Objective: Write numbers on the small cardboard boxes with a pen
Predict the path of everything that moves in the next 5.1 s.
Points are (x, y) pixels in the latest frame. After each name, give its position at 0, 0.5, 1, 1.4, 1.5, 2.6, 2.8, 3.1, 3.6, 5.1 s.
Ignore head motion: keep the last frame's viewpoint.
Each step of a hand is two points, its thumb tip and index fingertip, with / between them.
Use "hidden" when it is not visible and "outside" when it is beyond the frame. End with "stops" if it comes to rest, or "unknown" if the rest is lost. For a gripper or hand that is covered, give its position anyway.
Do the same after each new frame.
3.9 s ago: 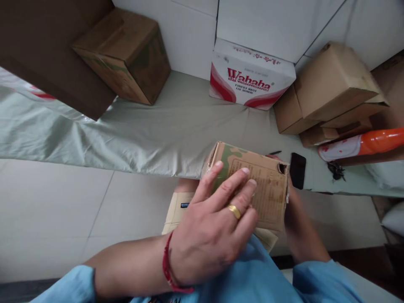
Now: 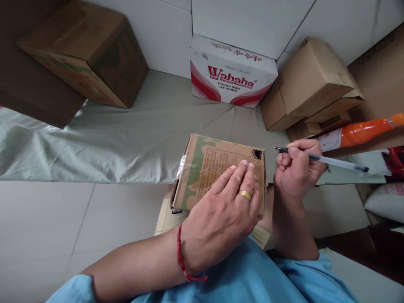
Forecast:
cardboard box with green print: (220, 172) (220, 172) (219, 169) (220, 169) (219, 168) (231, 155) (231, 154) (235, 156) (242, 163) (150, 140)
pen: (322, 159) hidden hidden hidden hidden hidden hidden hidden hidden (254, 156)
black smartphone: (291, 168) (291, 168) (287, 162) (286, 165) (286, 166) hidden (323, 185) (300, 167) (291, 165) (288, 164)
left hand: (262, 206)/(257, 178) (257, 206)/(259, 180) (252, 203)/(260, 178) (246, 204)/(260, 179) (243, 204)/(259, 182) (245, 181)/(259, 187) (246, 182)/(259, 189) (247, 185)/(256, 194) (252, 186)/(260, 200) (84, 143)/(112, 146)
right hand: (289, 148)/(288, 151) (260, 158)/(257, 154) (279, 167)/(294, 169) (277, 164)/(293, 169) (277, 165)/(294, 169) (261, 171)/(293, 159) (255, 170)/(290, 158) (266, 169)/(296, 156) (281, 165)/(298, 167) (192, 167)/(190, 150)

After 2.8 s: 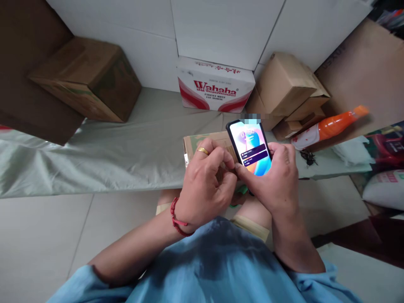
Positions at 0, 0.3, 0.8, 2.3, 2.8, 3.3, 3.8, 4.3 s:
cardboard box with green print: (211, 149) (215, 150) (222, 155) (145, 148) (91, 145) (69, 140) (76, 138) (62, 134)
black smartphone: hidden (253, 148) (278, 160) stops
left hand: (224, 169)/(233, 173) (225, 171)/(231, 177) (229, 172)/(236, 182) (86, 154)/(110, 156) (83, 185)/(81, 172) unknown
right hand: (235, 162)/(263, 148) (245, 160)/(270, 147) (271, 162)/(287, 162) (184, 168)/(182, 154) (139, 177)/(140, 150) (127, 191)/(120, 163) (202, 160)/(199, 150) (202, 160)/(199, 154)

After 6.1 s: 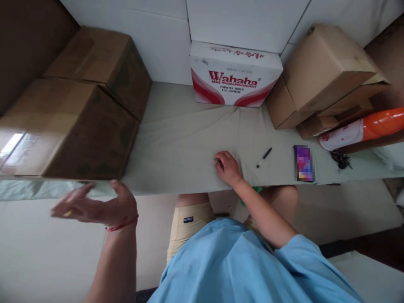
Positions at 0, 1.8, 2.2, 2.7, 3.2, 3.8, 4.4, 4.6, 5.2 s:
small plain cardboard box: (325, 69) (325, 69) (324, 67) (319, 67) (351, 61) (233, 185) (229, 190) (230, 188) (237, 187)
left hand: (131, 186)/(103, 172) (159, 126)/(149, 114) (153, 109)/(129, 95) (155, 102)/(130, 87) (165, 149)/(163, 143) (175, 183)/(189, 174) (184, 176)/(202, 180) (187, 179)/(204, 182) (209, 209)/(202, 182)
right hand: (218, 162)/(213, 159) (327, 79)/(386, 64) (329, 81)/(394, 64) (328, 81)/(389, 51) (379, 101)/outside (266, 174)/(259, 171) (269, 197)/(266, 173) (267, 192)/(265, 171) (288, 185)/(275, 180)

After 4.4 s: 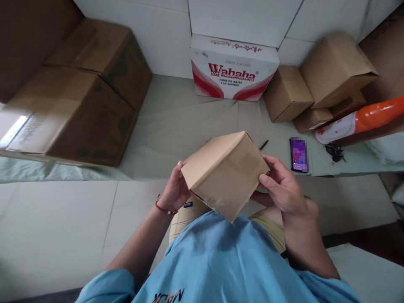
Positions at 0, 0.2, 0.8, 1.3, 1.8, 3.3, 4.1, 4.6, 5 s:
small plain cardboard box: (225, 174) (226, 172) (232, 169) (246, 174) (249, 175) (234, 177) (228, 181) (228, 170) (226, 163)
left hand: (183, 161)/(200, 167) (186, 163)/(202, 169) (206, 190)/(200, 167) (211, 190)/(210, 171) (203, 184)/(213, 171) (206, 190)/(202, 175) (196, 180)/(202, 168) (179, 186)/(193, 167) (201, 170)/(196, 154)
right hand: (260, 176)/(259, 157) (259, 172)/(258, 156) (279, 167)/(268, 164) (289, 166)/(269, 169) (300, 175)/(285, 158) (283, 171)/(270, 166) (259, 183)/(255, 176) (258, 194)/(263, 177) (254, 189)/(257, 175)

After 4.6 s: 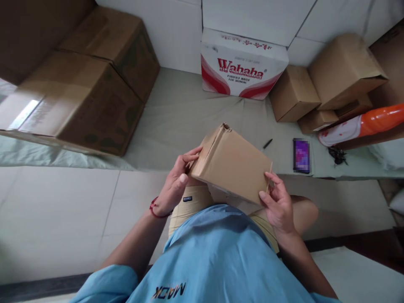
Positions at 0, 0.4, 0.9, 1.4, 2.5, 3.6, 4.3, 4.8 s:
pen: (267, 145) (267, 145) (266, 144) (299, 108) (228, 109) stops
small plain cardboard box: (232, 165) (230, 159) (231, 157) (230, 156) (225, 156) stops
left hand: (187, 176)/(200, 160) (206, 164)/(201, 148) (230, 156)/(233, 149) (228, 154)/(231, 142) (227, 153)/(226, 138) stops
right hand: (262, 190)/(266, 174) (258, 185)/(260, 172) (273, 145)/(267, 139) (281, 116)/(286, 122) (221, 114)/(223, 116) (221, 115)/(224, 121) (223, 114)/(226, 120) (224, 113)/(227, 120)

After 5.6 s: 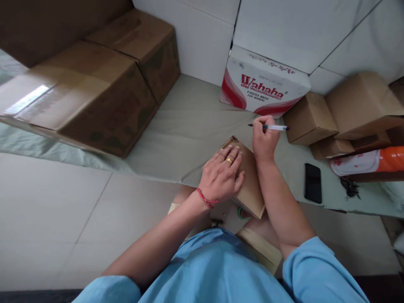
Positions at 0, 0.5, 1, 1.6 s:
pen: (269, 127) (283, 165) (292, 171) (292, 171)
small plain cardboard box: (240, 177) (246, 177) (244, 176) (238, 198)
left hand: (242, 172)/(244, 155) (241, 171)/(242, 160) (229, 170)/(230, 163) (232, 182)/(236, 166)
right hand: (258, 120)/(256, 125) (282, 164)/(280, 159) (281, 172)/(270, 168) (261, 213)/(254, 208)

